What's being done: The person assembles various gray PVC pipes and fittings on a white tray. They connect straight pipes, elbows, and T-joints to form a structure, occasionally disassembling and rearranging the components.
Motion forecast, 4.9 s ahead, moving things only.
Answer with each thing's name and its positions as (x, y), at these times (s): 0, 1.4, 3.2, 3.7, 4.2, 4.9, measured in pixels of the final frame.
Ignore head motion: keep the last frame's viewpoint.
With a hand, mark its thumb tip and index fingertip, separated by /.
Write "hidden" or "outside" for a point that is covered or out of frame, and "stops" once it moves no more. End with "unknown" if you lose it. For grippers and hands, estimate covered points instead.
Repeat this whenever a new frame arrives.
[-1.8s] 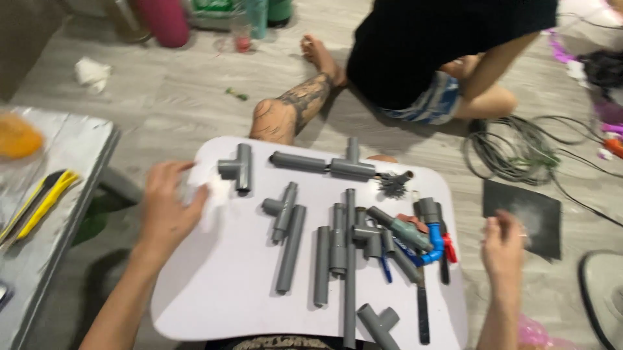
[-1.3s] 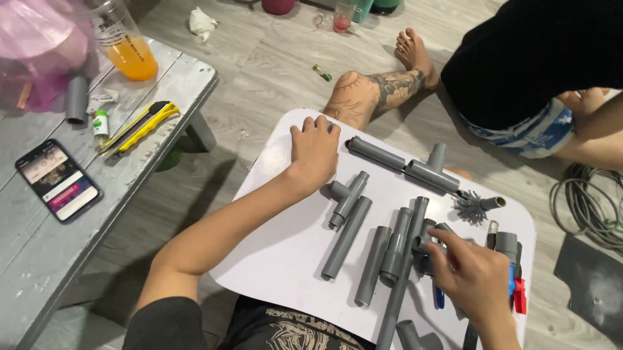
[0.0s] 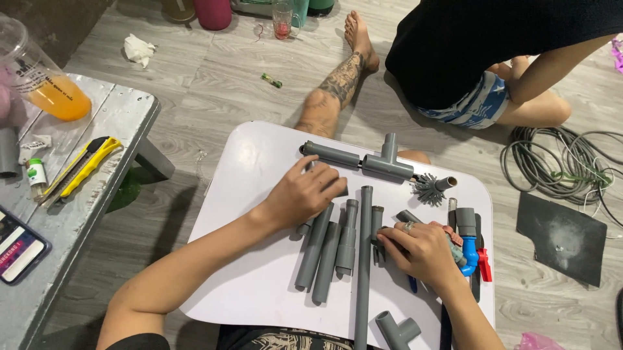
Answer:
gray PVC T-joint: (329, 183) (369, 223) hidden (427, 203) (424, 208) (415, 209)
short gray PVC pipe: (331, 154) (331, 154) (353, 158) (350, 164) (362, 180) (346, 188)
left hand: (332, 184)/(340, 180) (354, 218)/(357, 212) (330, 159)/(339, 144) (329, 153)/(338, 144) (338, 171)/(350, 166) (346, 197)/(348, 179)

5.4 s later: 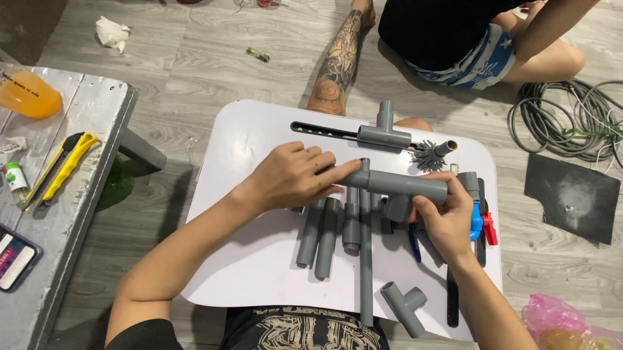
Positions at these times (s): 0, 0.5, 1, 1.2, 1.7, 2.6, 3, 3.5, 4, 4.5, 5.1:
gray PVC T-joint: (405, 189) (387, 182) (314, 89) (309, 88) (313, 100) (320, 109) (321, 107) (322, 104) (338, 130) (348, 178) (352, 179)
short gray PVC pipe: (343, 177) (333, 176) (278, 152) (274, 149) (285, 132) (286, 138) (285, 136) (286, 142) (289, 147) (296, 171) (303, 169)
gray PVC T-joint: (384, 133) (384, 133) (384, 133) (384, 133) (384, 133) (384, 133) (384, 133) (379, 134) (432, 124) (438, 198) (440, 209)
left hand: (342, 184)/(358, 158) (329, 179)/(374, 163) (289, 103)/(310, 111) (289, 105)/(307, 115) (295, 111)/(297, 136) (311, 122)/(306, 121) (312, 123)/(306, 121) (306, 128)/(307, 103) (323, 149)/(320, 124) (321, 180)/(339, 159) (327, 175)/(341, 158)
right hand: (414, 195)/(419, 179) (405, 200)/(408, 172) (387, 203)/(384, 199) (387, 203)/(384, 199) (429, 180)/(427, 175) (411, 188)/(413, 178) (401, 186)/(423, 151) (386, 153)/(374, 127) (415, 144)/(420, 112) (398, 204)/(403, 178) (392, 209)/(401, 180)

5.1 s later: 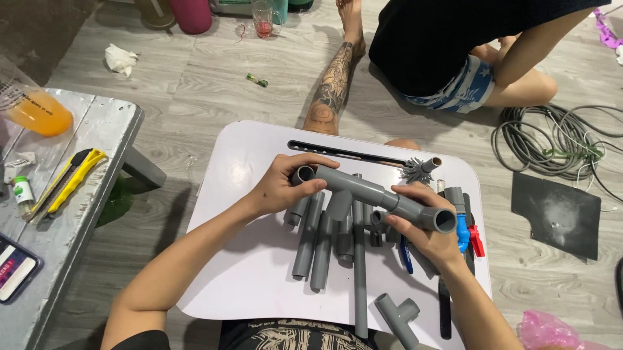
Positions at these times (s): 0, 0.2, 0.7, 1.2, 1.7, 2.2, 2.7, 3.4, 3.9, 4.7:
gray PVC T-joint: (348, 189) (351, 193) (352, 192) (359, 181) (371, 163) (366, 151) (377, 162) (372, 162) (375, 155) (372, 167)
short gray PVC pipe: (303, 176) (304, 180) (302, 180) (311, 167) (327, 143) (322, 136) (332, 130) (337, 124) (346, 117) (332, 140)
gray PVC T-joint: (428, 216) (422, 220) (422, 218) (426, 216) (439, 201) (434, 181) (429, 175) hidden hidden (442, 201)
left hand: (324, 183)/(337, 168) (327, 186)/(339, 173) (328, 186)/(341, 171) (336, 174)/(349, 157) (351, 156)/(363, 143) (337, 162)/(351, 141) (340, 155)/(345, 158) (345, 149)/(353, 157) (353, 122)/(353, 155) (342, 177)/(364, 152)
right hand: (385, 217)/(393, 190) (379, 219)/(384, 194) (379, 218)/(385, 193) (384, 209)/(394, 187) (403, 192)/(408, 172) (404, 178)/(408, 154) (414, 164)/(400, 154) (398, 176)/(393, 164) (400, 174)/(392, 164) (406, 201)/(403, 177)

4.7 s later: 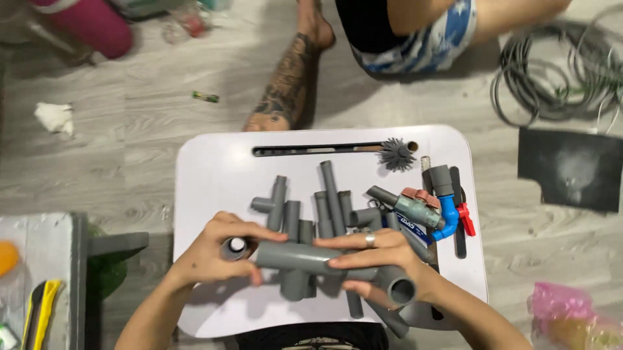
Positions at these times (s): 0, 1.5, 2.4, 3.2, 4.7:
white lap tray table: (329, 229) (313, 207) (307, 275) (285, 326) (285, 326)
gray PVC T-joint: (295, 260) (464, 205) (465, 275) (399, 221) (326, 269)
short gray PVC pipe: (235, 248) (141, 276) (135, 335) hidden (202, 295)
gray PVC T-joint: (387, 282) (511, 239) (529, 282) (489, 281) (407, 279)
gray PVC T-joint: (391, 319) (391, 319) (391, 319) outside (368, 341)
left hand: (261, 292)/(281, 241) (169, 280)/(138, 244) (165, 346)/(131, 308) outside (253, 292)/(245, 279)
right hand: (347, 288)/(333, 268) (506, 228)/(492, 207) (513, 287)/(488, 260) (455, 271)/(448, 226) (366, 291)/(365, 253)

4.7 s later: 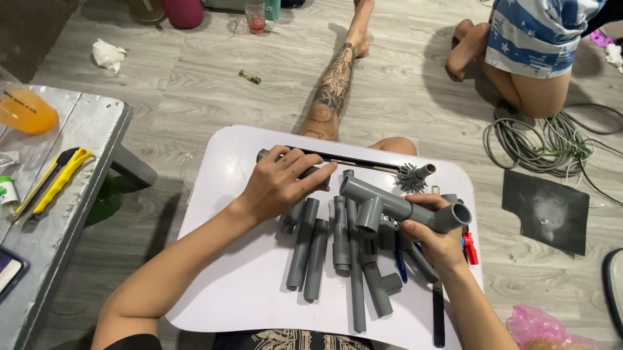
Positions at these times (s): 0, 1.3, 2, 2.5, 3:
gray PVC T-joint: (374, 202) (363, 212) stops
short gray PVC pipe: (294, 167) (312, 195) (320, 200) stops
gray PVC T-joint: (440, 218) (430, 222) (431, 228) (427, 231) (433, 230)
left hand: (330, 182)/(336, 163) (330, 206)/(336, 180) (328, 214)/(336, 187) (328, 211)/(338, 186) (330, 213)/(338, 191)
right hand: (404, 223)/(409, 196) (392, 227)/(397, 204) (387, 231)/(394, 215) (386, 231)/(393, 217) (391, 233)/(397, 217)

